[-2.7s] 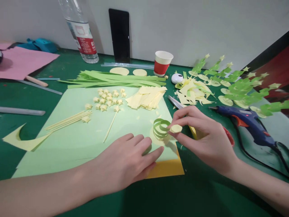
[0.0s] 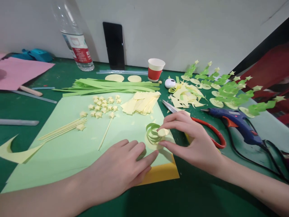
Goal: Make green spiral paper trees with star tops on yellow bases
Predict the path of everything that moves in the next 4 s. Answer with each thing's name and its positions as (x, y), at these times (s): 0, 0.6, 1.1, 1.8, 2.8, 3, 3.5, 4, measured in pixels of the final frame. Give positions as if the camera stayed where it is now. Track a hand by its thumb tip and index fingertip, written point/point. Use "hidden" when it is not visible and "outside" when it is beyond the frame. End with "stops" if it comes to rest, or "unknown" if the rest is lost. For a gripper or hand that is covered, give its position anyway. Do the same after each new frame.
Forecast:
green spiral paper tree with star top and yellow base: (154, 134) (156, 133) (156, 133) (156, 133) (156, 133) (156, 132) (158, 128) (178, 118)
left hand: (145, 163)/(156, 153) (147, 167)/(155, 161) (146, 172)/(157, 165) (152, 178)/(153, 179) (143, 174)/(156, 167) stops
right hand: (160, 138)/(159, 134) (177, 135)/(169, 122) (176, 133)/(169, 124) (174, 130)/(170, 125) (165, 134)/(163, 125) (163, 134)/(161, 125) (164, 125)/(167, 129) (188, 116)/(191, 122)

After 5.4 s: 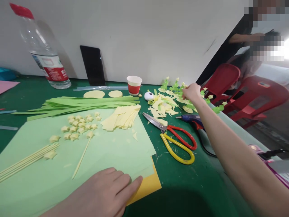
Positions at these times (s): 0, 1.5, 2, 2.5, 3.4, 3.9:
green spiral paper tree with star top and yellow base: (182, 93) (182, 93) (183, 94) (186, 93) (190, 93) (186, 95)
left hand: (120, 192)/(145, 182) (114, 194)/(143, 183) stops

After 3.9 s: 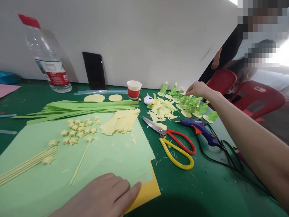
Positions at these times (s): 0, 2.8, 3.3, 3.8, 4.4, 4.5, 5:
long green paper strip: hidden hidden (113, 107) (113, 99) (144, 146) (140, 147) (155, 144)

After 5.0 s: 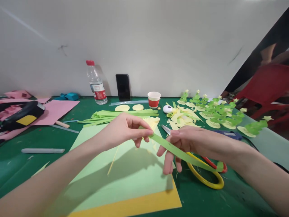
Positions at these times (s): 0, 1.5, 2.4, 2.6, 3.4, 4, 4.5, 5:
long green paper strip: (174, 149) (182, 148) (165, 169) (177, 166) (173, 163) (179, 163) (177, 159) (177, 158)
left hand: (154, 133)/(154, 138) (152, 117)/(159, 131) (163, 148)/(168, 152) (165, 152)/(171, 153) (162, 145)/(169, 151) (163, 147)/(164, 150) (160, 140)/(163, 144) (162, 140)/(164, 146)
right hand: (164, 132)/(160, 163) (163, 140)/(163, 157) (157, 145)/(157, 155) (156, 152)/(156, 154) (160, 156)/(158, 161) (159, 157)/(153, 155) (161, 152)/(152, 148) (161, 150)/(154, 152)

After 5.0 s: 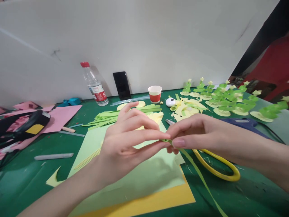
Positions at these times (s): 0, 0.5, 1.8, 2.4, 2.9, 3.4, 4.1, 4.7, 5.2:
long green paper strip: (186, 156) (183, 156) (197, 170) (174, 154) (171, 155) (170, 159) (178, 161) (168, 151) (174, 152)
left hand: (166, 137)/(170, 143) (163, 135)/(169, 140) (173, 149)/(175, 158) (171, 146)/(172, 156) (173, 153)/(177, 161) (170, 154)/(167, 164) (175, 156)/(173, 158) (174, 154)/(172, 156) (171, 150)/(179, 153)
right hand: (166, 147)/(160, 151) (165, 149)/(162, 157) (168, 163)/(165, 163) (171, 166)/(164, 159) (166, 161)/(166, 162) (168, 170)/(164, 166) (166, 149)/(167, 162) (165, 154)/(168, 159) (172, 152)/(170, 159)

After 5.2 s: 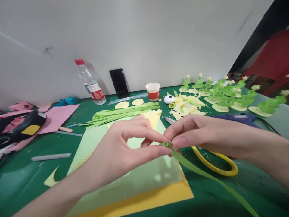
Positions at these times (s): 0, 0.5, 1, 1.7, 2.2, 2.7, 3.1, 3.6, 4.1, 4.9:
long green paper strip: (171, 149) (165, 148) (163, 149) (168, 152) (171, 153) (166, 152) (163, 154) (164, 155) (174, 149) (170, 149)
left hand: (167, 147)/(176, 150) (170, 153)/(166, 156) (166, 151)/(161, 158) (169, 151)/(172, 152) (169, 152)/(180, 157) (169, 149)/(170, 160) (171, 149)/(165, 160) (164, 146)/(161, 162) (165, 153)/(180, 150) (164, 145)/(177, 155)
right hand: (168, 149)/(167, 157) (166, 154)/(169, 162) (165, 156)/(163, 159) (163, 165)/(162, 164) (170, 166)/(166, 162) (172, 169)/(162, 164) (168, 167)/(160, 161) (161, 169)/(162, 162) (171, 160)/(163, 153) (177, 176)/(161, 161)

